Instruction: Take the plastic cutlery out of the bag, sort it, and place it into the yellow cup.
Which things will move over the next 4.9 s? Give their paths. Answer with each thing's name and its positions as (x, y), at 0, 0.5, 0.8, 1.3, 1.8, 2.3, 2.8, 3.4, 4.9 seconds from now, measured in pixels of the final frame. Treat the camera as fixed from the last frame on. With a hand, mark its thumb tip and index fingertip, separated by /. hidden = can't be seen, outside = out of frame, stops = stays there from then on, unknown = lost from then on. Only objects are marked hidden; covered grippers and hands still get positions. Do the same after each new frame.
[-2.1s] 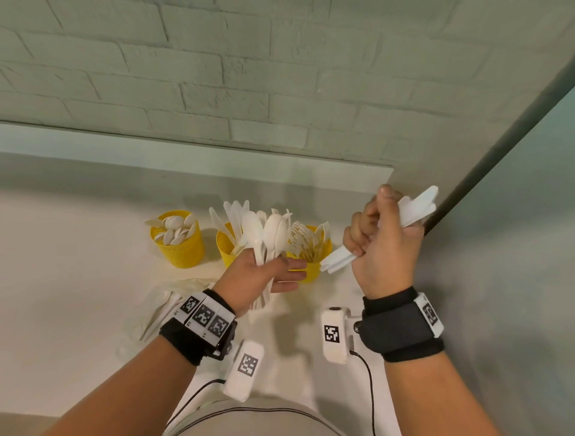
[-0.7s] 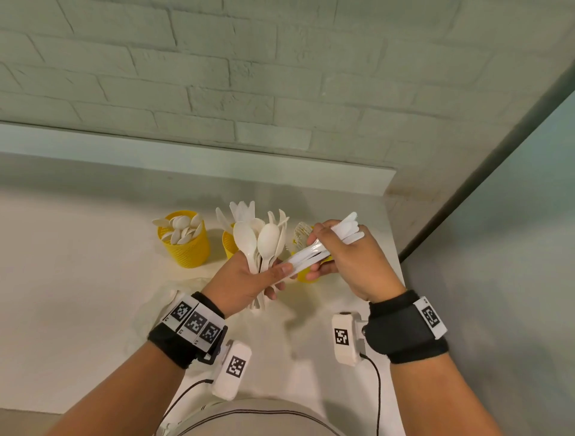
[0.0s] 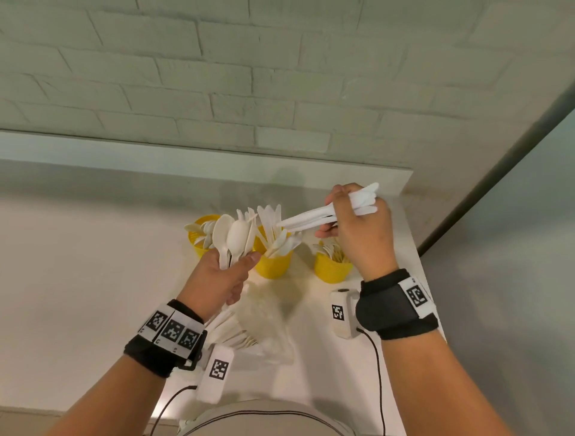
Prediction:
bunch of white plastic knives: (329, 212) (272, 224) (271, 230) hidden hidden hidden hidden hidden hidden
bunch of white plastic cutlery, mostly spoons: (232, 252) (206, 249) (201, 245) (204, 240) (208, 239) (218, 242) (226, 250) (224, 265) (207, 239)
small bunch of white plastic forks: hidden hidden hidden hidden hidden hidden hidden (248, 237) (266, 236)
left hand: (256, 254)/(247, 265) (226, 257)/(216, 268) (221, 254)/(214, 264) (221, 247)/(214, 258) (225, 246)/(222, 256) (232, 250)/(230, 258) (242, 260)/(237, 256) (232, 282)/(237, 273) (226, 237)/(230, 241)
right hand: (339, 192)/(328, 208) (274, 202)/(279, 226) (265, 215)/(280, 221) (264, 205)/(274, 191) (271, 197)/(268, 191) (263, 235)/(265, 225) (251, 228)/(244, 208) (237, 230)/(229, 222) (262, 217)/(256, 228)

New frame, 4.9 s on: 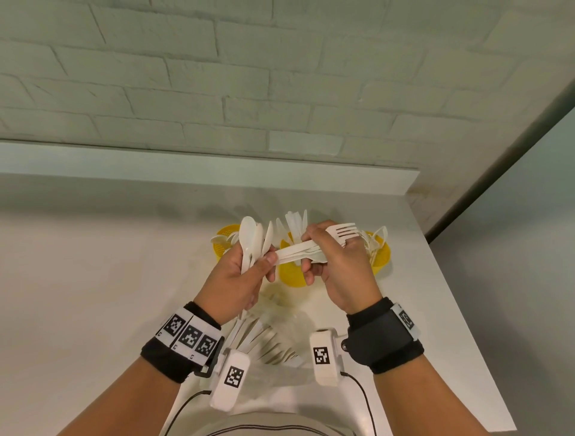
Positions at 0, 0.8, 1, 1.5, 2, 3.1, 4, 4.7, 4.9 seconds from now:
bunch of white plastic cutlery, mostly spoons: (252, 253) (334, 256) (360, 259) (363, 249) (358, 248) (367, 265) (319, 199) (238, 225) (239, 226)
small bunch of white plastic forks: (316, 246) (450, 247) (422, 246) hidden hidden hidden hidden hidden hidden
left hand: (272, 250)/(276, 253) (354, 262)/(336, 283) (378, 265)/(374, 272) (382, 249)/(370, 265) (373, 256)/(375, 255) (381, 277)/(390, 268) (260, 244)/(243, 222) (219, 249)/(223, 241) (219, 255)/(224, 244)
right hand: (310, 226)/(306, 239) (466, 229)/(453, 243) (430, 227)/(422, 242) (377, 235)/(387, 212) (398, 225)/(381, 209) (359, 235)/(369, 244) (328, 177)/(335, 186) (233, 206)/(239, 209) (233, 197)/(242, 204)

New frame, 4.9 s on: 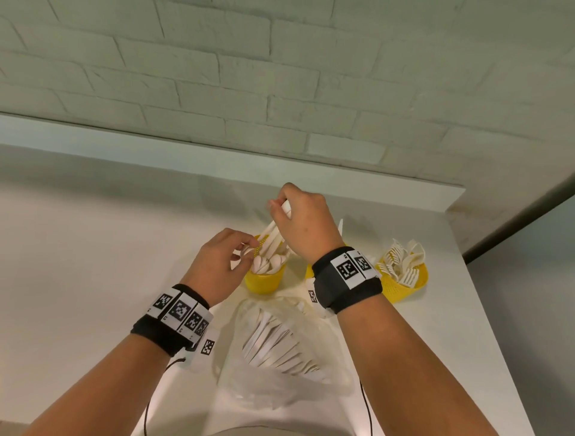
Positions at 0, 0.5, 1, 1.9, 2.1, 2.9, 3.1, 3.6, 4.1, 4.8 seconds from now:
clear plastic cutlery bag: (284, 351) (284, 351) (284, 351) (276, 353) (280, 355) (279, 355) (284, 354) (288, 356) (296, 352) (299, 354)
left hand: (250, 256)/(257, 245) (263, 280)/(252, 238) (262, 277)/(250, 232) (254, 348)/(252, 334) (271, 367)/(254, 326) (257, 372)/(266, 324) (260, 372)/(268, 319) (260, 373)/(262, 328) (278, 371)/(279, 326) (281, 377)/(278, 311)
right hand: (272, 200)/(280, 208) (253, 225)/(256, 215) (252, 229)/(257, 208) (308, 368)/(308, 350) (306, 379)/(297, 342) (306, 369)/(289, 340) (303, 372)/(287, 339) (316, 349)/(311, 316) (318, 338)/(313, 318) (324, 331)/(314, 313)

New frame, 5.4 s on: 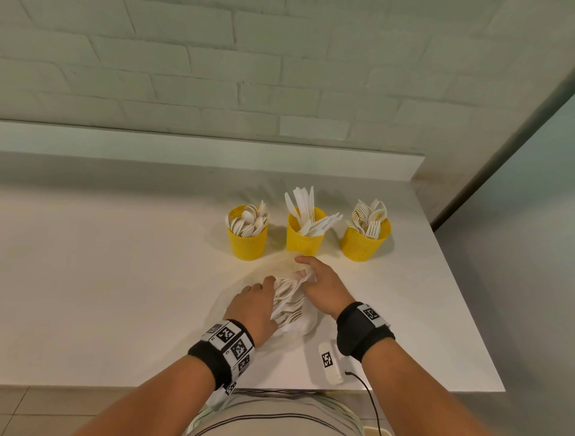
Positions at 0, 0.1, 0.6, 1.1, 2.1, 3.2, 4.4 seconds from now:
large bunch of white plastic cutlery, mostly forks: (286, 299) (287, 299) (279, 296) (278, 298) (277, 291) (267, 252) (337, 181)
left hand: (275, 318)/(274, 278) (275, 316)/(273, 282) (275, 315)/(274, 281) (280, 318)/(275, 282) (267, 308)/(265, 277) (280, 269)/(280, 238) (367, 192)/(366, 172)
right hand: (301, 286)/(296, 261) (305, 288)/(295, 263) (308, 282)/(305, 261) (318, 282)/(302, 266) (320, 280)/(304, 271) (314, 276)/(306, 264) (352, 196)/(328, 192)

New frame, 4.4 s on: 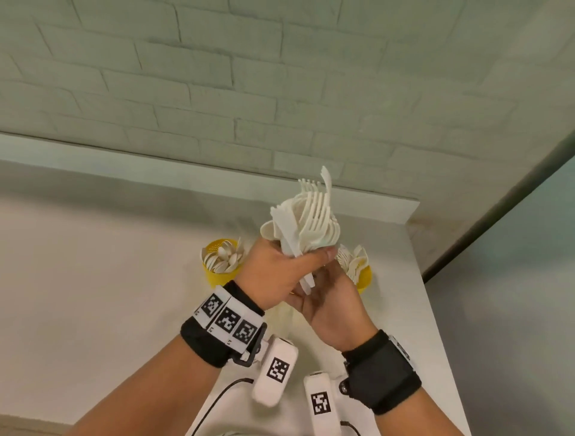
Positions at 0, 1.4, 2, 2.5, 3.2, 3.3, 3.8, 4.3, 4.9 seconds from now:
large bunch of white plastic cutlery, mostly forks: (301, 234) (351, 262) (329, 267) (277, 247) (309, 255) (315, 260) (317, 262) (322, 270) (326, 285)
a few white plastic knives: (291, 243) (376, 265) (426, 233) (319, 234) hidden hidden hidden hidden hidden
a few white plastic spoons: hidden hidden hidden hidden (307, 238) (320, 242) (392, 202) (369, 253) (383, 240)
left hand: (329, 250)/(326, 230) (363, 284)/(357, 260) (341, 285)/(337, 272) (304, 259)/(295, 258) (323, 270)/(324, 255) (325, 274)/(325, 258) (319, 280)/(319, 264) (323, 279)/(326, 266) (326, 297)/(332, 281)
right hand: (321, 248)/(295, 242) (391, 257)/(389, 250) (462, 222)/(457, 218) (321, 227)/(319, 220) (346, 215)/(336, 200) (333, 239)/(322, 233) (434, 186)/(430, 185) (347, 256)/(346, 244) (397, 215)/(390, 225)

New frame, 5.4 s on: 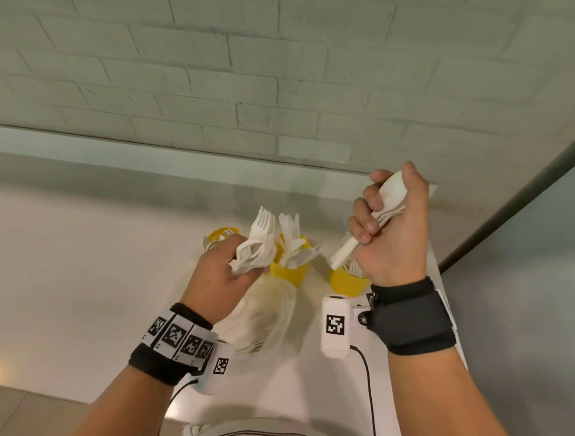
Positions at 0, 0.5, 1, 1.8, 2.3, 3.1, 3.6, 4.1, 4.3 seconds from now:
large bunch of white plastic cutlery, mostly forks: (252, 249) (162, 245) (171, 236) (166, 237) (179, 239) (203, 226) (220, 221) (258, 236) (312, 237)
a few white plastic spoons: (370, 221) (229, 211) hidden hidden hidden hidden hidden hidden hidden
left hand: (266, 263)/(260, 256) (187, 254)/(174, 255) (192, 247)/(183, 241) (195, 240)/(195, 238) (207, 262)/(193, 267) (198, 256)/(216, 239) (198, 222)/(221, 237) (229, 224)/(236, 263) (254, 219)/(273, 253)
right hand: (401, 169)/(376, 180) (230, 174)/(227, 202) (210, 217)/(205, 203) (183, 198)/(185, 197) (148, 242)/(161, 240) (183, 222)/(173, 220) (187, 224)/(185, 216) (233, 233)/(231, 236) (288, 224)/(287, 224)

